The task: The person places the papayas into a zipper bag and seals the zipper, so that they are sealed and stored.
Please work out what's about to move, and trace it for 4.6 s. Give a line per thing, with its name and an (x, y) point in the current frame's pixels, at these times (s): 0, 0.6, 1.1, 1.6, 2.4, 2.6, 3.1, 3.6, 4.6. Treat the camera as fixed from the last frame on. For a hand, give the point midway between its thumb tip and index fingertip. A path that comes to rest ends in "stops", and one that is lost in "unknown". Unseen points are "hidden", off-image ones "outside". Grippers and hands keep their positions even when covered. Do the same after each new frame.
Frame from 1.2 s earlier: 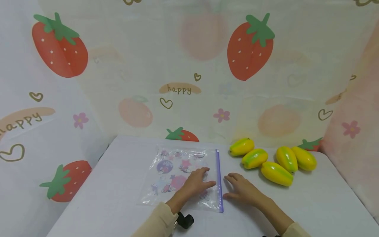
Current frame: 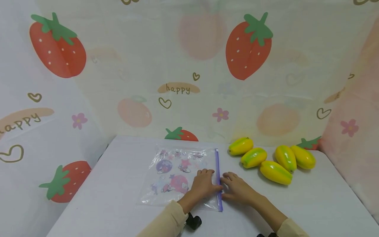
left hand: (214, 175) (213, 175) (214, 176) (213, 177) (211, 177) (209, 175) (209, 179) (207, 180) (206, 180)

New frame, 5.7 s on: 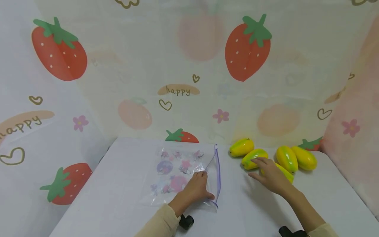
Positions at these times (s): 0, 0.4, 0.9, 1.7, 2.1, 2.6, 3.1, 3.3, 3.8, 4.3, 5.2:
yellow-green papaya: (280, 173) (280, 173) (280, 173) (276, 173) (276, 173) (275, 173) (276, 173) (274, 174) (269, 175) (267, 172) (259, 165)
right hand: (244, 164) (254, 161) (260, 163) (263, 168) (263, 169) (263, 169) (264, 169) (263, 169) (258, 168) (257, 164) (250, 158)

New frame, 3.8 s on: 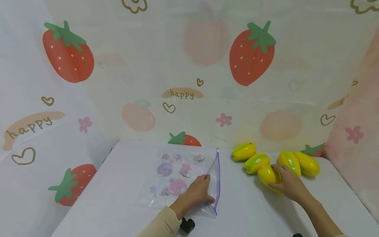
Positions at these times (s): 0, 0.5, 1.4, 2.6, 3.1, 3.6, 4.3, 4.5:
yellow-green papaya: (271, 179) (269, 176) (261, 169) (236, 169) (228, 172) (224, 173) stops
right hand: (261, 172) (260, 168) (252, 162) (228, 161) (220, 164) (215, 165) stops

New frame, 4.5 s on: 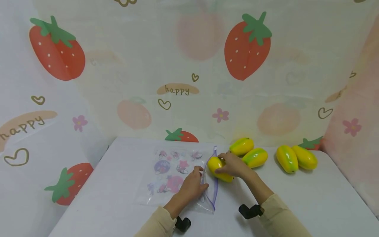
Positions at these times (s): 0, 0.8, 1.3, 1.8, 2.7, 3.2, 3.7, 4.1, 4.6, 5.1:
yellow-green papaya: (220, 169) (220, 170) (221, 170) (219, 170) (214, 169) (212, 162) (209, 164) (208, 161) (205, 162) (201, 161)

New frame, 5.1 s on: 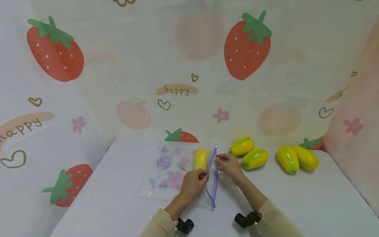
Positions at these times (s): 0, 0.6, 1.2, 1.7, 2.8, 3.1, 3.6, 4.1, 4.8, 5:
yellow-green papaya: (255, 159) (255, 159) (255, 159) (255, 159) (256, 161) (256, 161) (256, 161) (254, 161) (249, 161) (247, 161)
right hand: (213, 155) (230, 150) (251, 147) (256, 151) (255, 151) (256, 152) (255, 152) (253, 151) (247, 150) (244, 150)

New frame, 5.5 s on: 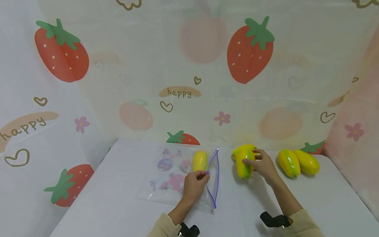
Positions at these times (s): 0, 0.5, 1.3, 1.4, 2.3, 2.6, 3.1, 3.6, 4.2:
yellow-green papaya: (245, 163) (239, 164) (227, 167) (226, 168) (218, 169) (215, 169) (213, 168) (208, 166) (207, 167)
right hand: (242, 153) (236, 152) (223, 155) (222, 156) (214, 158) (214, 160) (214, 159) (211, 160) (216, 158)

